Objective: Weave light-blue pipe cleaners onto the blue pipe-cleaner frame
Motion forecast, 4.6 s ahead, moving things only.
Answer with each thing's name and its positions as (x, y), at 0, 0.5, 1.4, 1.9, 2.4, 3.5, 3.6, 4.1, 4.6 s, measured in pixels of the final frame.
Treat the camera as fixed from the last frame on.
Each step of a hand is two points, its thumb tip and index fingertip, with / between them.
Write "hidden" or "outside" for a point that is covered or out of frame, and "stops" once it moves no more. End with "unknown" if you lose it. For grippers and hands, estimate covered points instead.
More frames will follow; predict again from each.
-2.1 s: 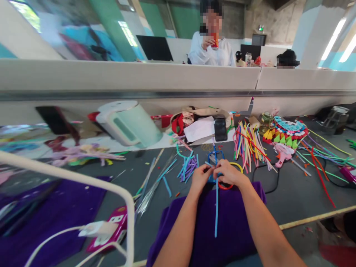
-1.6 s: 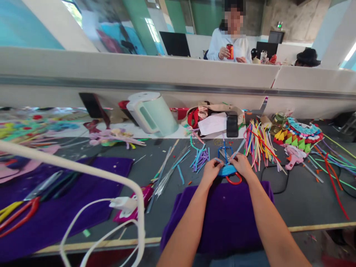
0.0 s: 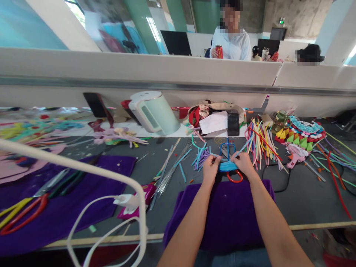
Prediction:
blue pipe-cleaner frame with light-blue weave: (228, 161) (230, 162) (230, 164) (230, 164) (231, 169) stops
left hand: (220, 157)/(221, 159) (225, 162)/(224, 161) (227, 161)/(226, 158) (226, 160)/(224, 160) (233, 167)/(232, 161) (233, 164)/(231, 163) (234, 164)/(231, 163) (231, 164)/(232, 164) (232, 164)/(233, 166)

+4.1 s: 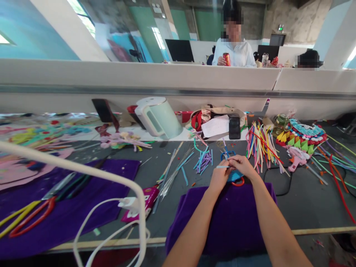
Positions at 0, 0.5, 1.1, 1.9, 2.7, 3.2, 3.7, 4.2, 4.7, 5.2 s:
blue pipe-cleaner frame with light-blue weave: (234, 173) (234, 173) (231, 158) (222, 155) (229, 154) (225, 154) stops
long light-blue pipe cleaner: (227, 167) (228, 168) (216, 162) (207, 165) (212, 163) (212, 162) (206, 165) stops
left hand: (232, 167)/(234, 167) (233, 167)/(234, 169) (221, 159)/(221, 162) (212, 158)/(212, 162) (221, 159)/(216, 161) (221, 159)/(222, 156) stops
right hand: (231, 161)/(227, 160) (231, 160)/(232, 161) (246, 149)/(246, 151) (238, 152)/(238, 154) (245, 149)/(247, 152) (240, 150)/(243, 153) (239, 151)/(240, 150) (229, 158)/(226, 160) (231, 157)/(229, 158) (233, 157)/(232, 158)

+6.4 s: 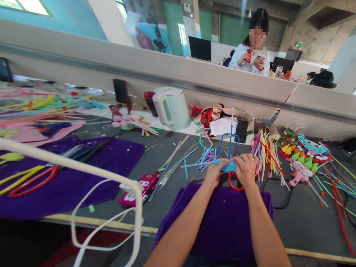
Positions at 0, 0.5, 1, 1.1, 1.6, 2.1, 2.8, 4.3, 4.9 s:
left hand: (229, 161)/(228, 161) (227, 160)/(226, 160) (223, 157)/(221, 157) (224, 158)/(222, 157) (227, 159)/(224, 158) (228, 160)/(226, 159) (225, 159)/(222, 158) (227, 159)/(225, 158) (226, 159)/(224, 154)
right hand: (236, 161)/(233, 160) (238, 161)/(235, 160) (238, 158)/(240, 158) (239, 157)/(239, 159) (243, 156)/(242, 159) (243, 156)/(243, 161) (241, 156)/(241, 158) (243, 156)/(244, 161) (243, 156)/(244, 162)

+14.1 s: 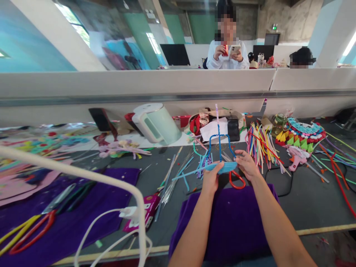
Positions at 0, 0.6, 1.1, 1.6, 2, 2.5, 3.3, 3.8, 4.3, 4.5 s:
blue pipe-cleaner frame with light-blue weave: (222, 160) (223, 160) (222, 162) (220, 159) (223, 161) (222, 164) (221, 156) (224, 154) (227, 154) (229, 154)
long light-blue pipe cleaner: (204, 168) (202, 172) (206, 168) (201, 168) (200, 171) (208, 168) (205, 163) (207, 162) (210, 161) (212, 161)
left hand: (223, 164)/(221, 162) (224, 164)/(222, 163) (224, 165)/(223, 163) (221, 162)/(218, 161) (224, 165)/(222, 164) (222, 166)/(220, 165) (212, 159)/(213, 159) (213, 160)/(214, 159) (215, 160)/(216, 158) (218, 160)/(220, 160)
right hand: (235, 159)/(236, 153) (234, 160)/(236, 153) (237, 160)/(238, 154) (239, 153)/(238, 155) (235, 159)/(234, 160) (234, 163)/(236, 164) (236, 155)/(235, 158) (238, 153)/(238, 155) (229, 158)/(231, 157) (230, 157)/(233, 154)

